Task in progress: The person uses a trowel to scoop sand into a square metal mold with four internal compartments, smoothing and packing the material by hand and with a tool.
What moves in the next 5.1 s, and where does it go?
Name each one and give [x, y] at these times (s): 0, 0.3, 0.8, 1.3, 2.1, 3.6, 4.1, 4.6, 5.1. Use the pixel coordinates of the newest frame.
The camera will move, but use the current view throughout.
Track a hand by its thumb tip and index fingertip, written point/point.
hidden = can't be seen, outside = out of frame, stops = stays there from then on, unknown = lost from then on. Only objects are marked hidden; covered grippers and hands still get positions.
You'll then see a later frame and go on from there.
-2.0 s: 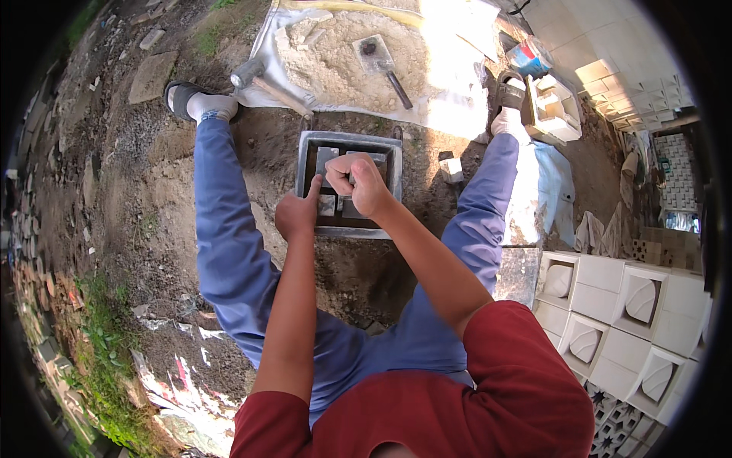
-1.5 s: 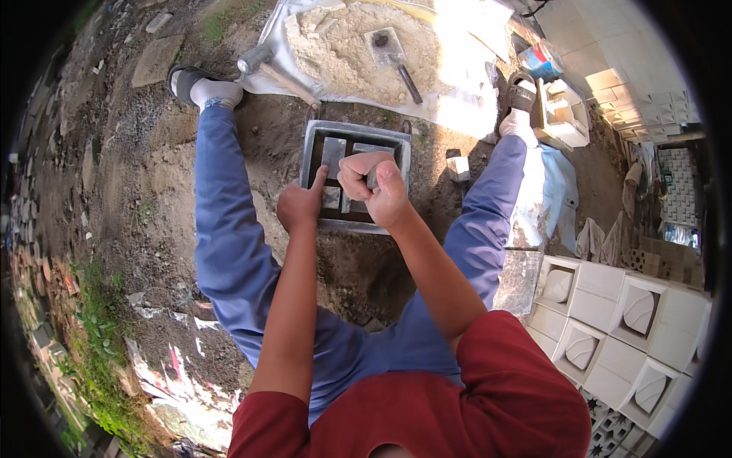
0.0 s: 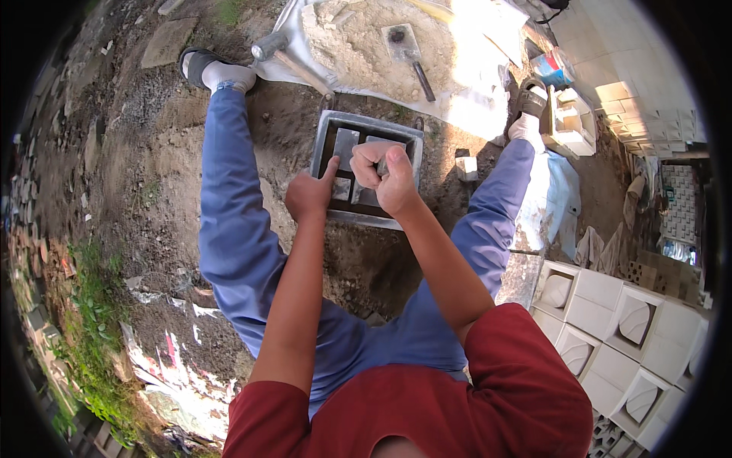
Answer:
flat metal tamping bar: [382, 167] [375, 166] [392, 175] [375, 177] [390, 137] [389, 128] [381, 136] [365, 160] [385, 157]
right hand: [403, 148]/[387, 180] [392, 147]/[381, 178] [404, 161]/[389, 187] [395, 162]/[384, 188] [416, 109]/[392, 144] [407, 101]/[385, 134] [391, 110]/[381, 146] [372, 136]/[374, 163] [406, 135]/[385, 165]

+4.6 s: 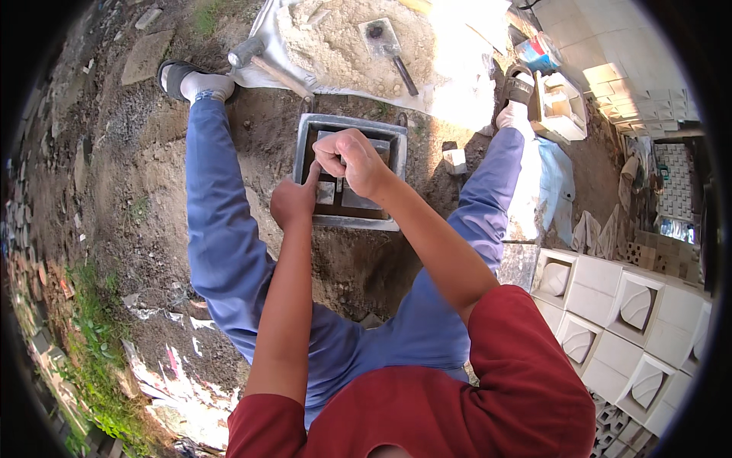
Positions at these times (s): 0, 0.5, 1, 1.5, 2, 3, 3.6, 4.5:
flat metal tamping bar: [342, 163] [363, 158] [380, 156] [364, 148] [346, 133] [334, 166] [347, 158] [352, 150]
left hand: [319, 163]/[296, 187] [321, 161]/[298, 185] [300, 159]/[296, 185] [288, 173]/[293, 184] [295, 175]/[299, 189] [284, 179]/[296, 192] [294, 174]/[303, 194] [295, 171]/[295, 181]
right hand: [346, 137]/[353, 164] [382, 133]/[365, 165] [436, 127]/[384, 162] [372, 131]/[364, 148] [318, 139]/[334, 154] [309, 145]/[337, 171] [315, 141]/[341, 167] [316, 135]/[338, 163]

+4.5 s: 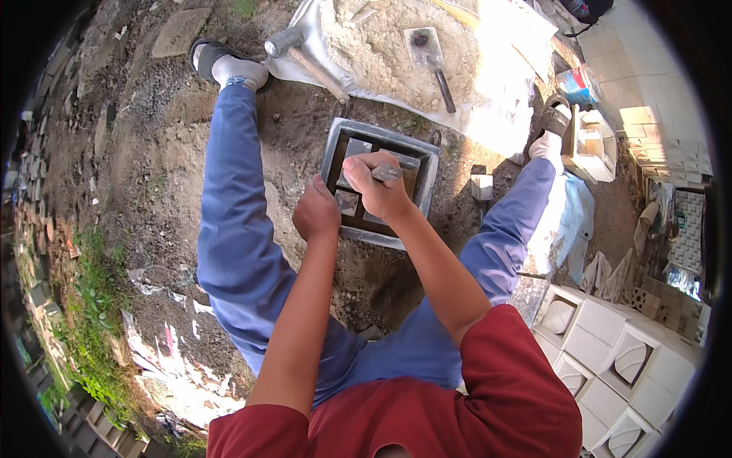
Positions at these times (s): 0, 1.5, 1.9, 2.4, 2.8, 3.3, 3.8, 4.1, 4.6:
flat metal tamping bar: [380, 174] [371, 183] [374, 170] [354, 187] [370, 187] [368, 178] [370, 185] [366, 185] [379, 183]
right hand: [344, 155]/[364, 184] [334, 169]/[350, 194] [334, 159]/[352, 187] [324, 174]/[342, 196] [331, 173]/[351, 194] [333, 173]/[352, 193] [338, 173]/[355, 194] [340, 175]/[357, 195] [348, 168]/[362, 190]

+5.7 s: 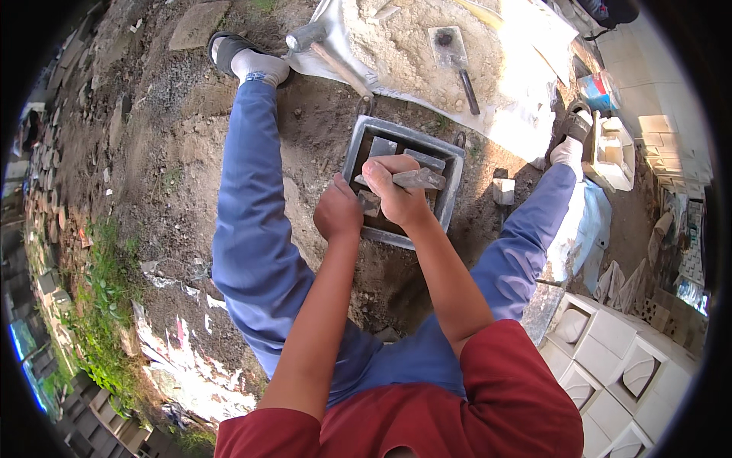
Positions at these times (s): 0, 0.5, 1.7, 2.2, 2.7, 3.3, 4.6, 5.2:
flat metal tamping bar: [406, 180] [372, 174] [389, 187] [384, 172] [538, 227] [525, 221] [426, 173] [405, 171]
left hand: [340, 176]/[343, 197] [339, 179]/[343, 200] [337, 175]/[341, 197] [340, 175]/[341, 190] [372, 191]/[367, 170] [371, 206]/[366, 192] [357, 167]/[346, 138] [355, 169]/[340, 146]
right hand: [359, 165]/[376, 186] [344, 169]/[364, 189] [350, 171]/[371, 189] [366, 170]/[384, 191] [531, 200]/[515, 229] [527, 205]/[511, 226] [404, 157]/[409, 179] [374, 159]/[390, 188]

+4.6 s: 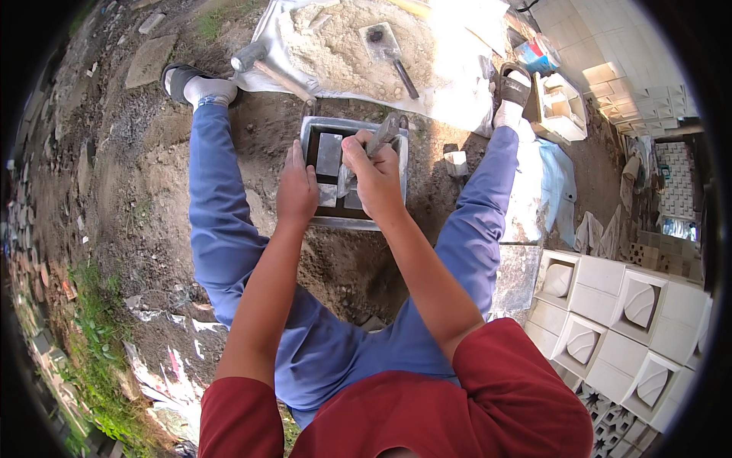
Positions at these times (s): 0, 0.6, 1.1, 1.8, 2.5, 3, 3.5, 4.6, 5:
flat metal tamping bar: [368, 151] [351, 156] [361, 170] [361, 157] [371, 154] [364, 152] [367, 150] [476, 173] [462, 173]
left hand: [310, 167]/[296, 142] [309, 168]/[293, 151] [307, 168]/[292, 154] [308, 166]/[296, 153] [309, 166]/[297, 158] [309, 168]/[298, 159] [305, 167]/[295, 160] [329, 193]/[320, 172] [296, 175]/[280, 169]
right hand: [345, 140]/[354, 160] [320, 149]/[341, 175] [325, 158]/[340, 186] [329, 149]/[343, 173] [334, 144]/[350, 172] [335, 140]/[350, 167] [333, 138]/[344, 164] [463, 147]/[464, 183] [451, 150]/[458, 186]

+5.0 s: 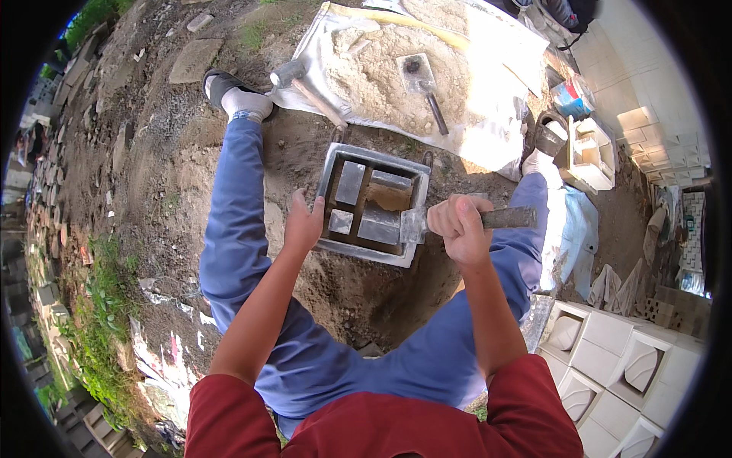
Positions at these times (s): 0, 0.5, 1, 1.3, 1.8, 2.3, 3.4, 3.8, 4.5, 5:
flat metal tamping bar: [469, 221] [373, 153] [354, 146] [348, 140] [353, 143] [357, 139] [351, 147] [362, 165] [356, 194] [342, 208]
left hand: [319, 197]/[305, 189] [317, 195]/[322, 198] [318, 195]/[325, 201] [314, 199]/[322, 208] [315, 192]/[326, 210] [315, 193]/[323, 211] [315, 195]/[322, 209] [314, 196]/[321, 210] [292, 196]/[321, 204] [286, 201]/[318, 203]
right hand: [460, 198]/[464, 233] [349, 124]/[363, 161] [331, 125]/[343, 154] [325, 121]/[333, 153] [332, 126]/[344, 153] [330, 120]/[341, 146] [324, 135]/[337, 162] [329, 150]/[340, 177] [316, 182]/[333, 207] [312, 196]/[328, 220]

